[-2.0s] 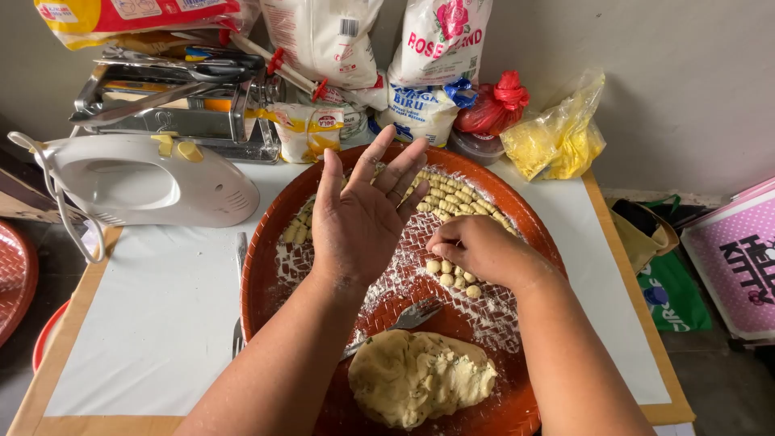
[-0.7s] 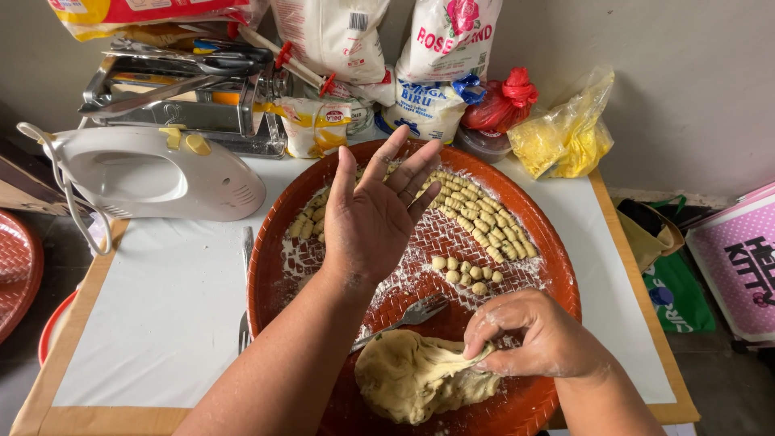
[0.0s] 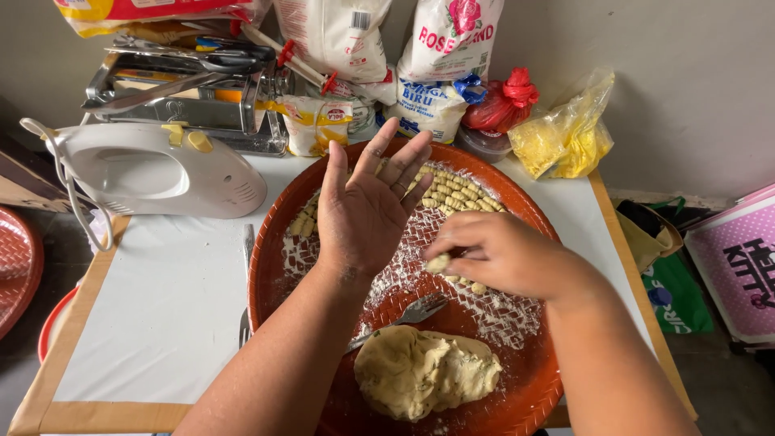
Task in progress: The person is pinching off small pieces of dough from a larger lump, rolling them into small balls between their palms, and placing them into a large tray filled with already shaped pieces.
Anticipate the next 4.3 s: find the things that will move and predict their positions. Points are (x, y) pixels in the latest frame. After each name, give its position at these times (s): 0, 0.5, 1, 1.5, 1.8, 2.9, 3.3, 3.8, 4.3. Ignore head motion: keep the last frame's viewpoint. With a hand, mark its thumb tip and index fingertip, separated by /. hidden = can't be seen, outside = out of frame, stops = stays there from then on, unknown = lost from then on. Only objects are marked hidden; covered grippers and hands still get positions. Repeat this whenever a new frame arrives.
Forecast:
small dough ball: (437, 263) (404, 246) (381, 214) (411, 203) (427, 197) (436, 189) (447, 190) (431, 193) (419, 179)
left hand: (335, 144)/(397, 120) (331, 144)/(392, 119) (327, 147)/(400, 122) (347, 152)/(414, 134) (381, 156)/(425, 150) (452, 187)/(447, 180) (441, 191)/(441, 179) (452, 195)/(447, 181) (413, 167)/(426, 158)
right hand: (445, 273)/(426, 262) (411, 247)/(402, 245) (395, 221)/(383, 208) (406, 228)/(387, 197) (426, 207)/(431, 167) (452, 188)/(451, 180) (465, 194)/(460, 181) (449, 197)/(454, 187) (471, 292)/(452, 295)

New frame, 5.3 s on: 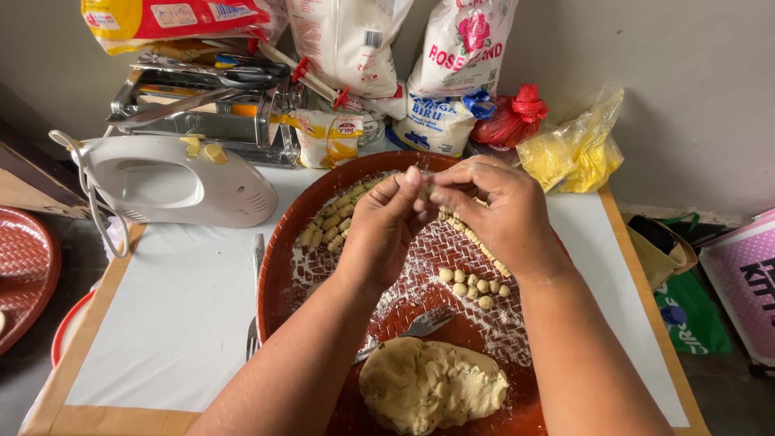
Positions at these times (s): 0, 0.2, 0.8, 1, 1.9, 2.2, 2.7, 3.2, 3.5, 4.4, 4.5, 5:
small dough ball: (427, 184) (442, 183) (441, 193) (442, 189) (442, 190) (445, 192) (443, 199) (444, 197) (416, 213) hidden hidden hidden
left hand: (418, 175)/(428, 180) (439, 183)/(437, 166) (434, 184)/(434, 170) (452, 196)/(442, 169) (442, 187)/(433, 167) (439, 183)/(446, 181) (442, 183)/(449, 189) (437, 180)/(445, 191) (376, 161)/(437, 156) (321, 153)/(407, 119) (312, 155)/(387, 118) (356, 162)/(435, 142)
right hand: (433, 189)/(434, 178) (455, 182)/(455, 178) (448, 188)/(451, 180) (450, 189)/(454, 185) (448, 192)/(449, 185) (458, 188)/(452, 181) (458, 190)/(450, 186) (446, 197)/(448, 178) (417, 220)/(416, 198) (405, 262)/(395, 205) (389, 298)/(368, 238) (382, 283)/(372, 226)

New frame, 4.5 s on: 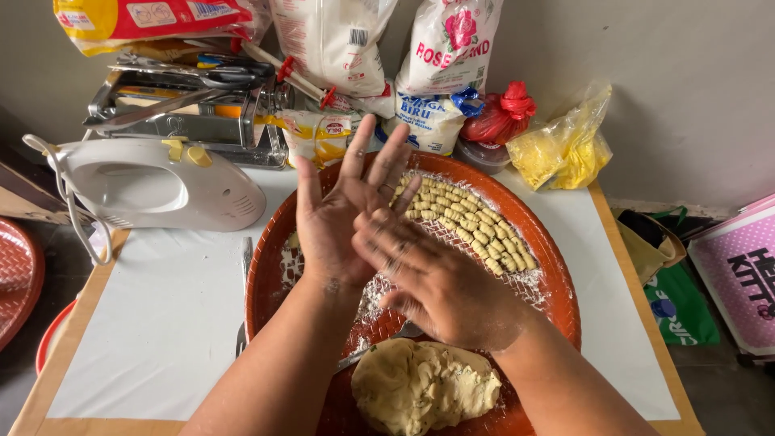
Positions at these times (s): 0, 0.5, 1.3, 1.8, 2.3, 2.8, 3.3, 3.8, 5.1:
small dough ball: hidden hidden (390, 214) hidden hidden hidden hidden (457, 266) (457, 266)
left hand: (295, 157)/(373, 117) (341, 162)/(422, 141) (328, 155)/(409, 132) (319, 154)/(395, 124) (338, 159)/(415, 137) (341, 164)/(413, 141) (331, 158)/(393, 133) stops
right hand: (378, 300)/(355, 240) (370, 285)/(358, 228) (392, 262)/(389, 202) (376, 300)/(357, 245) (376, 282)/(376, 206) (390, 259)/(362, 226) (445, 242)/(445, 240) (451, 242)/(464, 260) (482, 358)/(470, 356)

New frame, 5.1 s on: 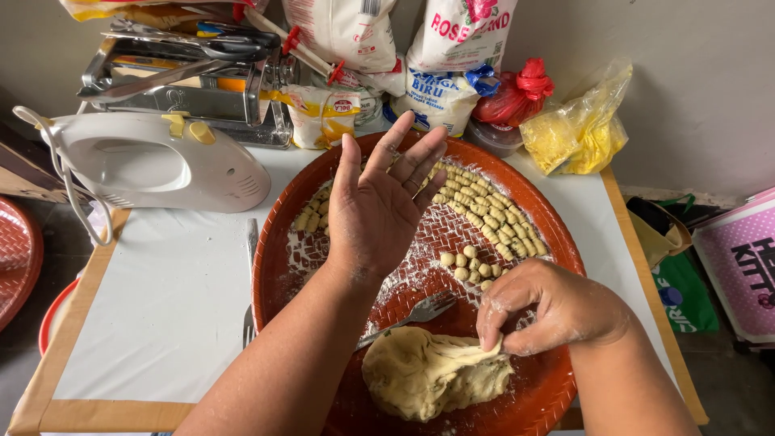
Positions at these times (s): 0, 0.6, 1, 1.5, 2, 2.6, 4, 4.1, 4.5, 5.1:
small dough ball: hidden hidden (479, 331) (510, 329) (416, 267) (423, 239) (460, 193) (456, 194) (461, 198) hidden
left hand: (348, 136)/(412, 114) (352, 136)/(414, 115) (352, 136)/(415, 116) (347, 136)/(411, 114) (330, 131)/(395, 105) (352, 132)/(403, 117) (468, 192)/(462, 174) (470, 198)/(462, 174) (467, 199)/(463, 180) (434, 175)/(441, 169)
right hand: (501, 347)/(487, 344) (469, 337)/(456, 322) (481, 330)/(476, 334) (517, 328)/(510, 324) (417, 278)/(404, 270) (429, 238)/(418, 229) (467, 205)/(485, 160) (466, 204)/(483, 159) (480, 206)/(502, 156) (461, 374)/(449, 365)

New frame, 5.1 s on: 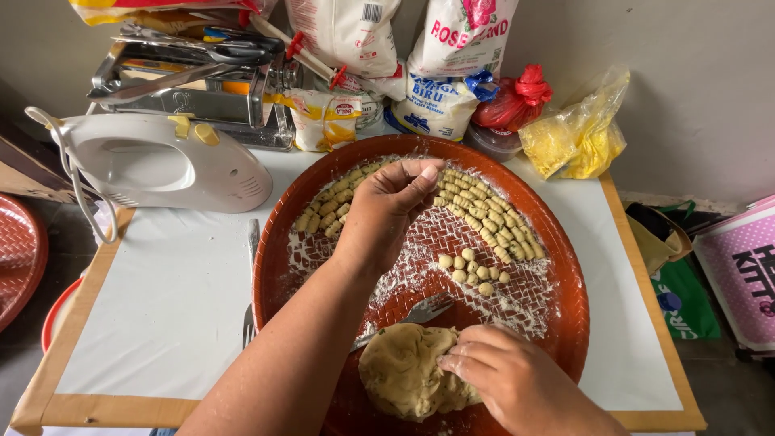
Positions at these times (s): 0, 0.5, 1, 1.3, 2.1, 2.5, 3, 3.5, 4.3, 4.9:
left hand: (434, 175)/(440, 170) (439, 182)/(444, 170) (447, 186)/(437, 157) (442, 183)/(432, 146) (440, 170)/(436, 157) (436, 171)/(431, 158) (454, 179)/(440, 165) (450, 170)/(449, 178) (443, 164)/(449, 168) (321, 141)/(403, 103)
right hand: (458, 372)/(447, 363) (469, 361)/(456, 351) (442, 191)/(445, 167) (453, 171)/(454, 164) (446, 178)/(449, 169) (452, 188)/(453, 162) (449, 186)/(455, 169) (444, 191)/(450, 170) (455, 182)/(457, 176) (399, 239)/(380, 209)

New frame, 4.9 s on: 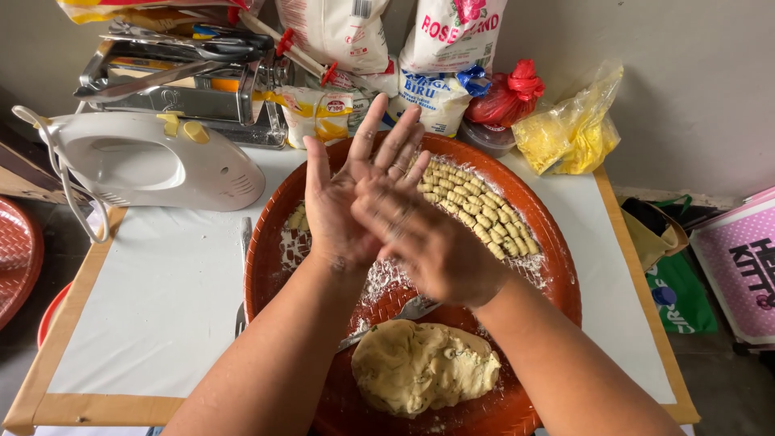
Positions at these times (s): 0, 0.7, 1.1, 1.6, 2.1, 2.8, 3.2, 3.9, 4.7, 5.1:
left hand: (307, 137)/(389, 99) (290, 133)/(380, 91) (284, 135)/(365, 89) (315, 137)/(402, 105) (296, 127)/(395, 95) (311, 132)/(408, 102) (291, 133)/(374, 95) (311, 132)/(400, 103) (313, 136)/(386, 107) (320, 139)/(391, 112)
right hand: (387, 235)/(365, 205) (385, 241)/(372, 195) (384, 248)/(368, 200) (363, 275)/(345, 217) (387, 234)/(377, 179) (380, 244)/(375, 181) (376, 248)/(367, 190) (385, 238)/(382, 175) (396, 242)/(378, 193) (388, 237)/(368, 217)

